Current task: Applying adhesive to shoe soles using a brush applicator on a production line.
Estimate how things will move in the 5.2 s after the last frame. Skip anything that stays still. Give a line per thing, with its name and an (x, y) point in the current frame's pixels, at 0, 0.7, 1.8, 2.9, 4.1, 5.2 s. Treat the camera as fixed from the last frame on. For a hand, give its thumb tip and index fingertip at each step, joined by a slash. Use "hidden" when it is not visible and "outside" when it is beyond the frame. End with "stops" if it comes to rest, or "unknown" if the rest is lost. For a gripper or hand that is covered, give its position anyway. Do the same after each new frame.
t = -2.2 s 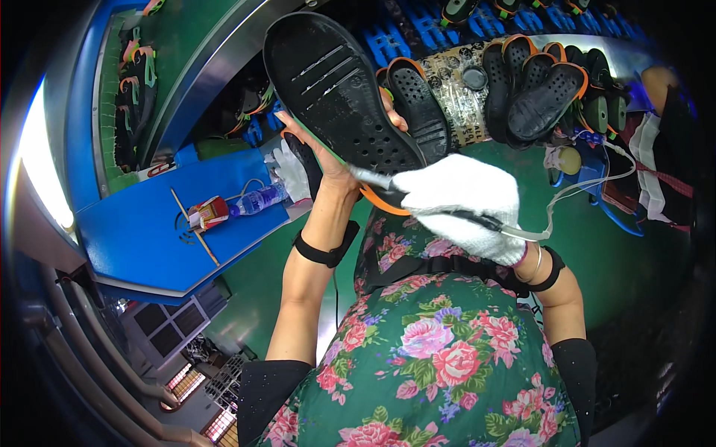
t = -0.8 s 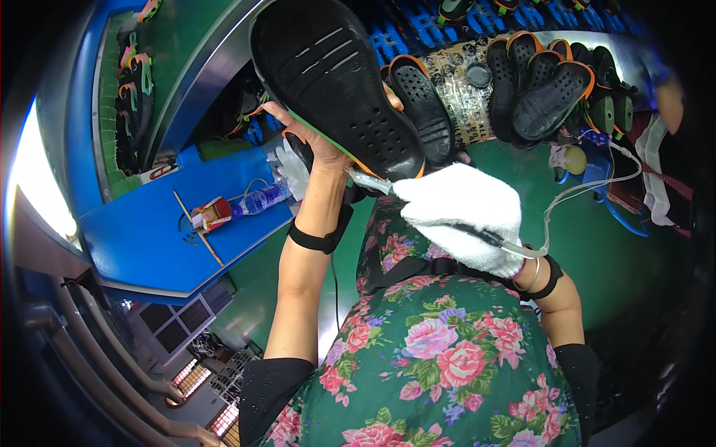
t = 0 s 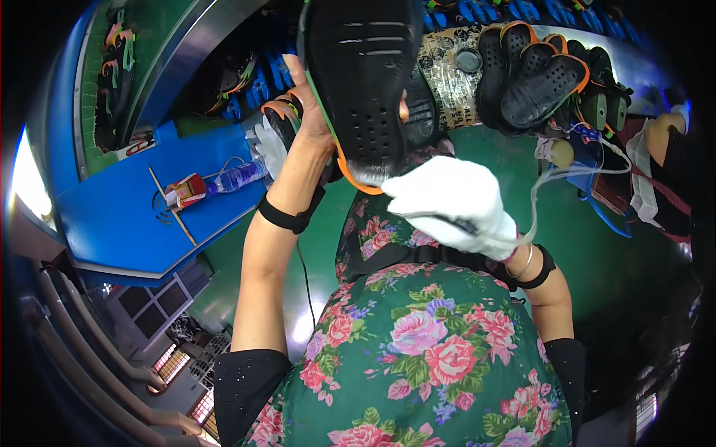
glue brush applicator with tube: (431, 203) (425, 203) (424, 212) (454, 154) (444, 134) (427, 183)
black sole with orange and green trim: (364, 84) (356, 87) (402, 109) (396, 107) (374, 64) (357, 54)
left hand: (257, 68)/(384, 50) (262, 74)/(385, 50) (364, 49)/(425, 76) (344, 123)/(413, 102) (327, 80)/(420, 54) (299, 65)/(402, 33)
right hand: (416, 212)/(404, 202) (415, 213)/(411, 203) (424, 224)/(399, 215) (442, 159)/(437, 143) (433, 150)/(427, 132) (414, 195)/(405, 185)

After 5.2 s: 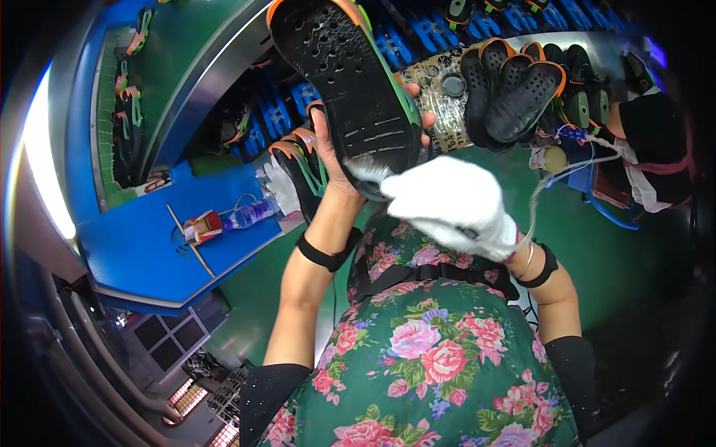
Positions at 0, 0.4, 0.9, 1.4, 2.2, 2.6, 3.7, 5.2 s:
glue brush applicator with tube: (420, 203) (412, 225) (415, 200) (410, 152) (459, 145) (482, 152) (427, 146) (407, 192)
black sole with orange and green trim: (349, 95) (368, 105) (403, 97) (363, 143) (181, 101) (132, 98) stops
black sole with orange and green trim: hidden hidden hidden hidden outside outside (380, 162) (364, 141)
left hand: (301, 109)/(386, 71) (304, 106)/(399, 86) (332, 98)/(396, 100) (326, 147)/(381, 131) outside (238, 18)/(216, 14) (319, 149)/(399, 126) (310, 144)/(388, 118)
right hand: (410, 215)/(399, 207) (410, 239)/(397, 236) (412, 219)/(398, 210) (405, 158)/(393, 150) (464, 146)/(456, 131) (474, 143)/(465, 129) (411, 143)/(402, 120) (401, 204)/(384, 191)

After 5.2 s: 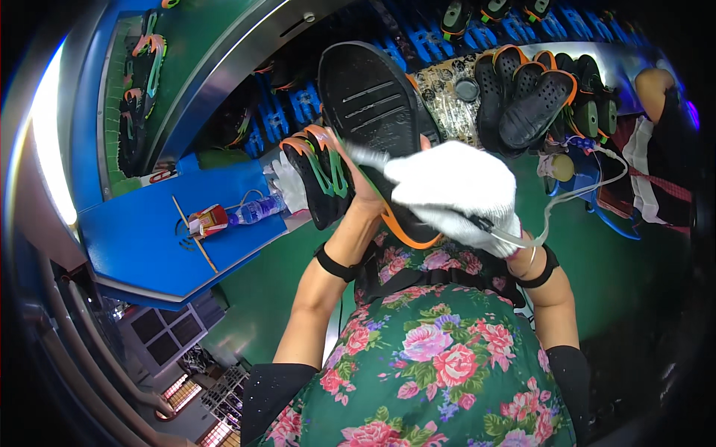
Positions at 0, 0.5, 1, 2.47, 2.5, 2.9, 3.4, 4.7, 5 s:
glue brush applicator with tube: (423, 190) (417, 200) (425, 196) (437, 205) (437, 205) (452, 198) (428, 221) (459, 187) (454, 172)
black sole with orange and green trim: (378, 140) (369, 127) (348, 115) (345, 106) (345, 106) (357, 108) (383, 115) (397, 152) (401, 143)
left hand: (323, 141)/(403, 118) (303, 131)/(401, 110) (280, 125)/(387, 101) (262, 122)/(370, 83) (263, 124)/(373, 84) (273, 117)/(381, 80) (301, 93)/(409, 81) (344, 153)/(395, 139) (358, 154)/(411, 130)
right hand: (416, 202)/(400, 187) (409, 217)/(391, 206) (422, 221)/(408, 208) (425, 221)/(419, 214) (426, 219)/(421, 212) (442, 202)/(437, 193) (427, 238)/(411, 231) (445, 193)/(440, 184) (446, 183)/(437, 166)

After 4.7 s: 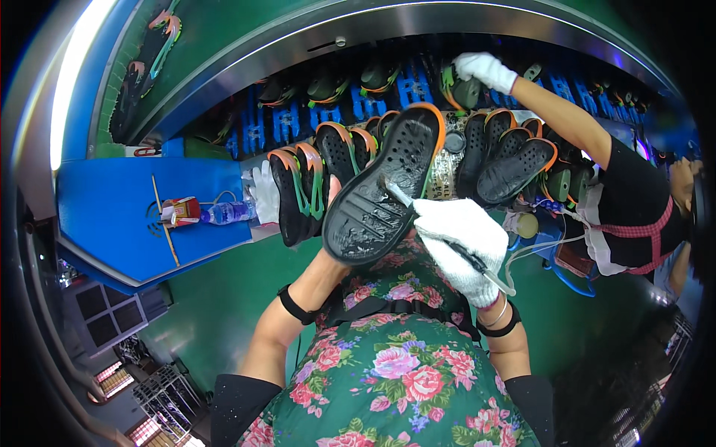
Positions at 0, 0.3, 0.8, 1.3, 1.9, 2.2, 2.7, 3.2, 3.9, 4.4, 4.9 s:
glue brush applicator with tube: (439, 229) (441, 215) (419, 208) (425, 193) (427, 211) (413, 233) (398, 255) (415, 248) (409, 243) (428, 188) (421, 179)
black sole with orange and green trim: (386, 188) (391, 180) (403, 180) (389, 170) (374, 147) (366, 138) (375, 140) (389, 152) (417, 147) (381, 167) (169, 61)
left hand: (335, 178)/(386, 175) (348, 181)/(400, 170) (366, 189)/(411, 181) (349, 168)/(412, 170) (331, 146)/(408, 134) (324, 142)/(397, 125) (318, 139)/(405, 133) (329, 132)/(413, 136) (363, 138)/(403, 146) (342, 161)/(392, 159) (146, 107)/(187, 60)
right hand: (425, 232)/(423, 224) (431, 224)/(429, 208) (417, 224)/(406, 205) (421, 216)/(411, 200) (408, 231)/(405, 218) (407, 247)/(395, 222) (397, 270)/(384, 259) (403, 260)/(399, 254) (400, 264)/(393, 255) (420, 189)/(411, 178) (419, 184)/(415, 164)

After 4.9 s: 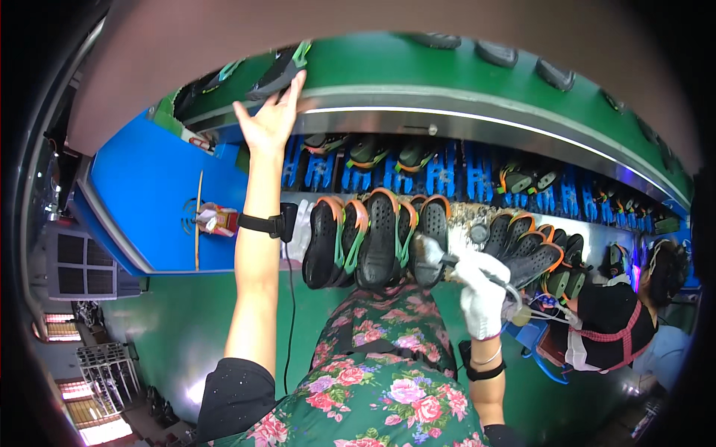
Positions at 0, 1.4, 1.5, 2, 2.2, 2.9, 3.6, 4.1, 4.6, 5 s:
glue brush applicator with tube: (464, 266) (485, 288) (482, 286) (484, 283) (494, 282) (461, 290) (454, 301) (460, 304) (444, 322) (453, 327)
black sole with orange and green trim: (434, 40) (405, 286) (421, 301) (444, 275) (453, 273) (441, 267) (432, 263) (434, 264) (449, 258) (447, 252)
left hand: (230, 101)/(286, 77) (389, 211)/(393, 216) (414, 233)/(431, 246) (396, 241)/(456, 257) (409, 241)/(456, 240) (387, 254)/(431, 251) (384, 246)/(443, 261) (379, 235)/(441, 250) (382, 228)/(453, 262) (376, 224)/(450, 243)
right hand: (462, 270)/(463, 253) (493, 295)/(493, 280) (482, 291)/(481, 278) (472, 287)/(477, 276) (481, 275)/(487, 264) (453, 308)/(455, 286) (446, 315)/(445, 297) (445, 318)/(444, 305) (435, 331)/(438, 318) (439, 336)/(440, 328)

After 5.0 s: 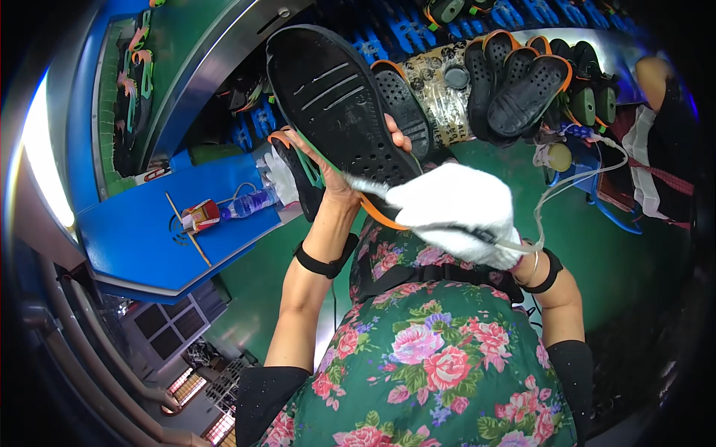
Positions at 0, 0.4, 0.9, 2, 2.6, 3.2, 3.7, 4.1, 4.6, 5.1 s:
glue brush applicator with tube: (425, 212) (424, 204) (438, 205) (426, 210) (437, 216) (426, 233) (458, 157) (446, 178) (447, 121) (417, 151)
black sole with orange and green trim: (345, 123) (334, 116) (320, 111) (333, 97) (360, 117) (406, 126) (406, 142) (387, 136) (414, 134) (409, 127)
left hand: (277, 139)/(377, 106) (259, 145)/(371, 104) (262, 139)/(365, 104) (251, 135)/(371, 95) (267, 114)/(389, 79) (343, 87)/(414, 104) (386, 137)/(417, 131) (327, 143)/(380, 123) (364, 141)/(424, 124) (368, 142)/(422, 128)
right hand: (414, 231)/(400, 222) (420, 223)/(409, 212) (423, 222)/(414, 209) (418, 219)/(412, 210) (430, 233)/(421, 224) (423, 243)/(404, 239) (445, 163)/(435, 150) (432, 187)/(422, 174) (434, 148)/(404, 116) (422, 176)/(397, 151)

